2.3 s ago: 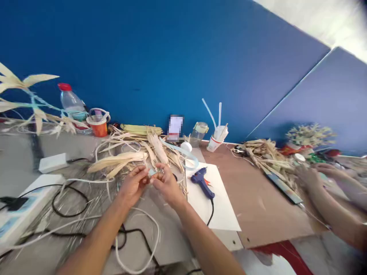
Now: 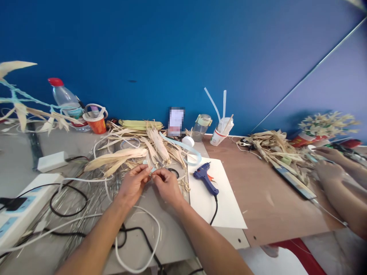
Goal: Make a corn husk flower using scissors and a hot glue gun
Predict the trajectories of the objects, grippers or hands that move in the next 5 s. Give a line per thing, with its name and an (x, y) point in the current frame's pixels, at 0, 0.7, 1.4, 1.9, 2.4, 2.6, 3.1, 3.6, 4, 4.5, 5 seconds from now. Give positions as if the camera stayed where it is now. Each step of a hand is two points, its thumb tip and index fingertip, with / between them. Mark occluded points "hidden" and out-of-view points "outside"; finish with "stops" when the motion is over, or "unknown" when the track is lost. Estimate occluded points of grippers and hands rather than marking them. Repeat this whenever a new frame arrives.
small corn husk petal: (152, 172) (153, 171) (155, 169) (158, 167) (159, 167) (157, 167) (158, 167) (156, 166) (154, 170) stops
left hand: (152, 168)/(150, 168) (154, 169)/(151, 170) (153, 168)/(151, 169) (158, 171)/(156, 174) (158, 173)/(158, 175) (158, 171)/(156, 173) (159, 173)/(157, 175) (157, 171)/(154, 172) (154, 170)/(152, 171) stops
right hand: (155, 176)/(152, 179) (157, 173)/(153, 175) (162, 171)/(159, 173) (161, 167)/(163, 169) (160, 170)/(160, 173) (166, 166)/(161, 167) (157, 170)/(160, 172) (165, 168)/(160, 167) (157, 174)/(151, 173) (157, 176)/(154, 175) (153, 178)/(150, 181)

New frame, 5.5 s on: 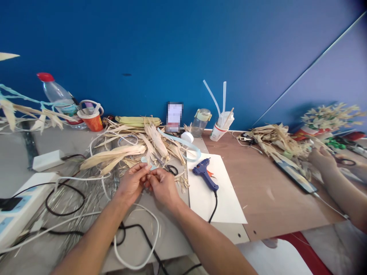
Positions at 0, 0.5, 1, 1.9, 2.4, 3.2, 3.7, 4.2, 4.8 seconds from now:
blue hot glue gun: (204, 173) (204, 173) (204, 173) (204, 173) (204, 173) (204, 173) (201, 170) (214, 163) (175, 165)
small corn husk petal: (150, 169) (152, 166) (158, 163) (158, 164) (157, 164) (166, 161) hidden hidden (178, 170)
left hand: (153, 167)/(148, 167) (152, 167)/(150, 167) (158, 170)/(156, 172) (159, 171)/(156, 174) (158, 170)/(155, 173) (152, 166)/(147, 167) (151, 170)/(148, 171) (150, 167)/(148, 171) (146, 169)/(144, 170)
right hand: (149, 176)/(146, 179) (155, 173)/(151, 170) (158, 167)/(157, 171) (157, 167)/(159, 175) (157, 166)/(157, 172) (168, 161)/(167, 158) (201, 178)/(206, 172) (213, 167)/(210, 167) (180, 176)/(172, 177)

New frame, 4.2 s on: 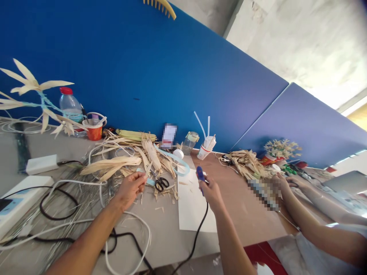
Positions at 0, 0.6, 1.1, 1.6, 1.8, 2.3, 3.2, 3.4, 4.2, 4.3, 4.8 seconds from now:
blue hot glue gun: (201, 176) (173, 173) (173, 175) (171, 175) stops
small corn husk petal: hidden (174, 178) (173, 180) (171, 181) (171, 182) stops
right hand: (200, 180)/(197, 180) (176, 182)/(168, 184) (174, 183)/(169, 187) (173, 184)/(170, 191) (172, 184)/(172, 192) (171, 186)/(172, 193) stops

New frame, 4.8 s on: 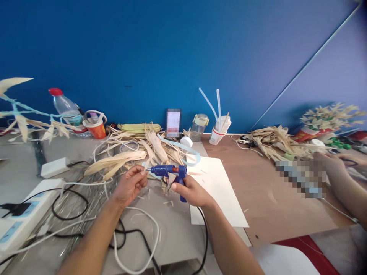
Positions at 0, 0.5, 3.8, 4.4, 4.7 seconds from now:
blue hot glue gun: (170, 173) (171, 171) (170, 171) (191, 167) (201, 171)
right hand: (171, 184)/(175, 188) (170, 183)/(173, 187) (167, 183)/(168, 180) (192, 177)/(192, 168) (203, 179)/(205, 172)

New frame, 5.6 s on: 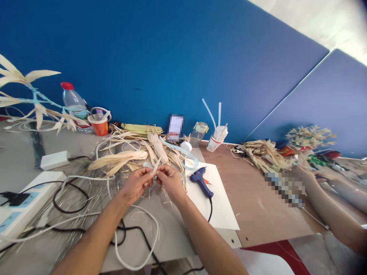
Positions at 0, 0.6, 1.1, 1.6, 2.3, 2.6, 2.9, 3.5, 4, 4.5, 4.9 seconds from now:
small corn husk petal: (156, 167) (157, 168) (157, 169) (161, 168) (157, 171) (156, 171) (157, 171) (160, 169) (156, 169) (155, 166) (164, 169)
right hand: (156, 172)/(155, 173) (157, 174)/(157, 173) (156, 175)/(157, 175) (159, 175)/(159, 175) (155, 176)/(156, 176) (155, 176)/(156, 172) (155, 176)/(157, 175) (158, 172)/(159, 176) (158, 172)/(158, 169) (166, 165)/(162, 168) (166, 166)/(165, 172)

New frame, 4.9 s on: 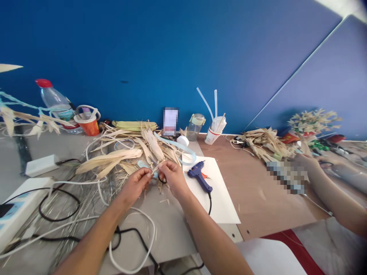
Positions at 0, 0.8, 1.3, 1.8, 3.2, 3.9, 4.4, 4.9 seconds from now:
small corn husk petal: (157, 167) (157, 170) (156, 170) (155, 166) (139, 159) (139, 159) (135, 161) (140, 163)
left hand: (154, 173)/(152, 177) (153, 175)/(153, 177) (150, 173)/(152, 174) (150, 173)/(148, 175) (138, 168)/(135, 167) stops
right hand: (159, 164)/(159, 170) (157, 165)/(160, 173) (157, 164)/(160, 173) (165, 159)/(164, 165) (167, 172)/(164, 168) (167, 163)/(166, 156) (184, 152)/(182, 156) (180, 151)/(179, 152)

